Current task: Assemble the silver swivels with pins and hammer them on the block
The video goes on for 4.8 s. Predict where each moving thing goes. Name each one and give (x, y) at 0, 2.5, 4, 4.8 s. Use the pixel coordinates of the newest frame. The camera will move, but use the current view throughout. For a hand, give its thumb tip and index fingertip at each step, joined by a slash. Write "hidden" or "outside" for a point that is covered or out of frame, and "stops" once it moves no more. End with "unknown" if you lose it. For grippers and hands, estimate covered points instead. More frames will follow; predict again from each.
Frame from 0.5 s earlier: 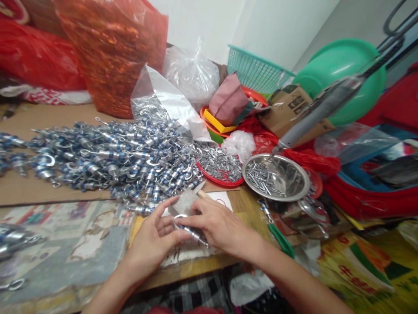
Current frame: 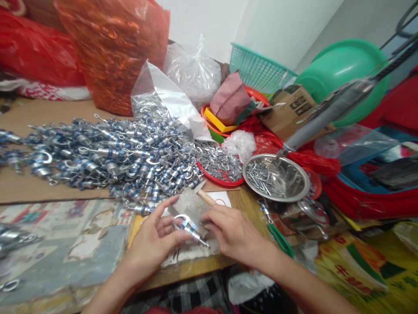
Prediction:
wooden-handled hammer: (209, 200) (225, 211) (238, 212) (241, 218)
silver and blue swivel hook: (191, 229) hidden hidden (157, 229)
right hand: (212, 226)/(202, 226) (224, 217)/(222, 202) (237, 220)/(233, 203) (216, 174)/(216, 171)

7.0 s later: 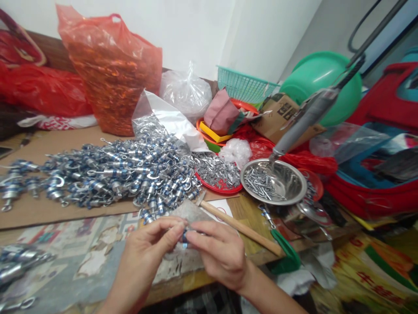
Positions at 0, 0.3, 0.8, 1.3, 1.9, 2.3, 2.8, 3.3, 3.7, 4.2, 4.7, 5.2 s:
silver and blue swivel hook: (184, 236) (188, 234) (189, 242) (188, 241) (177, 235) (173, 242) (180, 254) (180, 254) (182, 257) (179, 264) (179, 236) (184, 247)
left hand: (182, 227)/(185, 230) (185, 230)/(179, 214) (186, 231)/(176, 207) (188, 236)/(173, 207) (177, 238)/(168, 210) (177, 244)/(166, 209) (172, 252)/(168, 212) (170, 253)/(166, 216) (174, 247)/(168, 211) (179, 244)/(170, 208) (177, 232)/(164, 201) (186, 245)/(160, 214)
right hand: (198, 243)/(182, 237) (186, 242)/(183, 236) (218, 176)/(220, 174) (224, 178)/(219, 177) (183, 231)/(179, 237) (187, 241)/(183, 237) (188, 253)/(192, 250) (191, 257)/(197, 252) (192, 257)/(202, 254) (185, 257)/(194, 243) (177, 227)/(193, 212) (196, 215)/(197, 209)

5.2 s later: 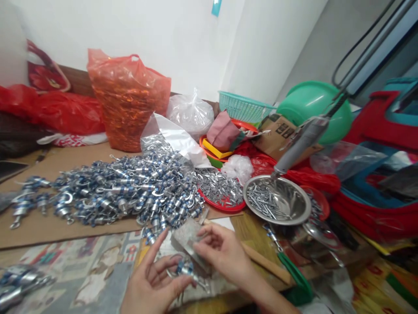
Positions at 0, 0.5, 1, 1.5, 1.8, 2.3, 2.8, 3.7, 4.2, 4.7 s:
wooden-handled hammer: (251, 253) (251, 253) (251, 253) (251, 253) (245, 247) (237, 240) (233, 235) (248, 268) (234, 249) (234, 249)
silver and blue swivel hook: (188, 270) (190, 264) (192, 261) (191, 260) (192, 261) (192, 262) (190, 258) (191, 261) (190, 259) (191, 257)
left hand: (191, 268)/(164, 232) (194, 261)/(167, 231) (195, 259)/(166, 227) (194, 261)/(168, 226) (196, 262)/(170, 225) (195, 264)/(172, 223) (196, 263)/(171, 224) (195, 263)/(171, 225) (189, 250)/(191, 256) (186, 248)/(190, 246)
right hand: (201, 234)/(202, 227) (225, 200)/(225, 198) (225, 199)/(222, 198) (221, 198)/(219, 193) (204, 242)/(200, 246) (187, 250)/(181, 252) (227, 236)/(224, 230) (241, 273)/(223, 251) (221, 201)/(215, 196) (218, 194)/(216, 194)

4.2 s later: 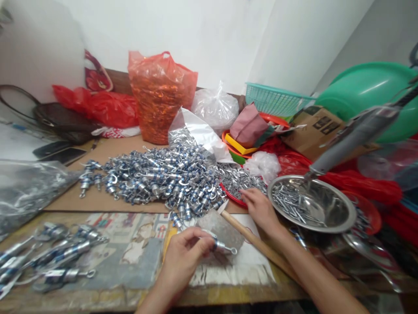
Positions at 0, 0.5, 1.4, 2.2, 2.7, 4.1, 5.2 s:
silver and blue swivel hook: (214, 244) (215, 243) (211, 249) (167, 165) (209, 242) (214, 246) (213, 249)
left hand: (213, 237)/(215, 242) (211, 234)/(214, 233) (208, 258)/(212, 235) (170, 159)/(169, 161) (204, 236)/(204, 234) (214, 237)/(197, 214) (213, 238)/(194, 212)
right hand: (243, 197)/(237, 191) (239, 189)/(237, 189) (224, 253)/(219, 261) (179, 165)/(166, 152) (225, 261)/(210, 248) (242, 184)/(238, 181) (220, 237)/(202, 219)

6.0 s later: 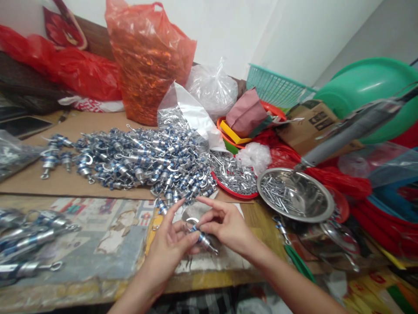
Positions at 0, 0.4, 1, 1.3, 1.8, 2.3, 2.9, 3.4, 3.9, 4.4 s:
wooden-handled hammer: hidden hidden (266, 232) (274, 274) (248, 226) (235, 209) stops
left hand: (203, 229)/(184, 201) (203, 229)/(183, 201) (202, 230)/(183, 202) (203, 232)/(183, 202) (200, 235)/(202, 237) (194, 237)/(198, 231) (199, 242)/(203, 213) (197, 242)/(214, 236) (200, 244)/(210, 237) (194, 228)/(195, 226)
right hand: (200, 229)/(195, 198) (200, 223)/(191, 203) (248, 232)/(242, 210) (248, 257)/(231, 233) (235, 209)/(228, 203) (238, 175)/(238, 176) (215, 236)/(210, 233) (217, 245)/(217, 251) (218, 251)/(220, 257) (212, 263)/(198, 250)

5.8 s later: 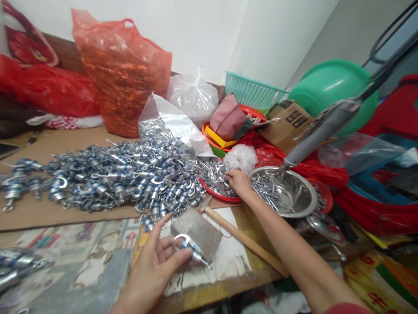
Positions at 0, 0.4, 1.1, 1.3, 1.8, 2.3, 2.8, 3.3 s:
wooden-handled hammer: (243, 238) (243, 238) (243, 238) (243, 238) (243, 238) (243, 238) (234, 232) (253, 261)
right hand: (225, 176)/(223, 177) (199, 235)/(199, 241) (220, 213)/(217, 209) (216, 224)/(213, 212) (202, 235)/(189, 237) (199, 253)/(183, 247) (230, 232)/(228, 227) (248, 266)/(225, 246)

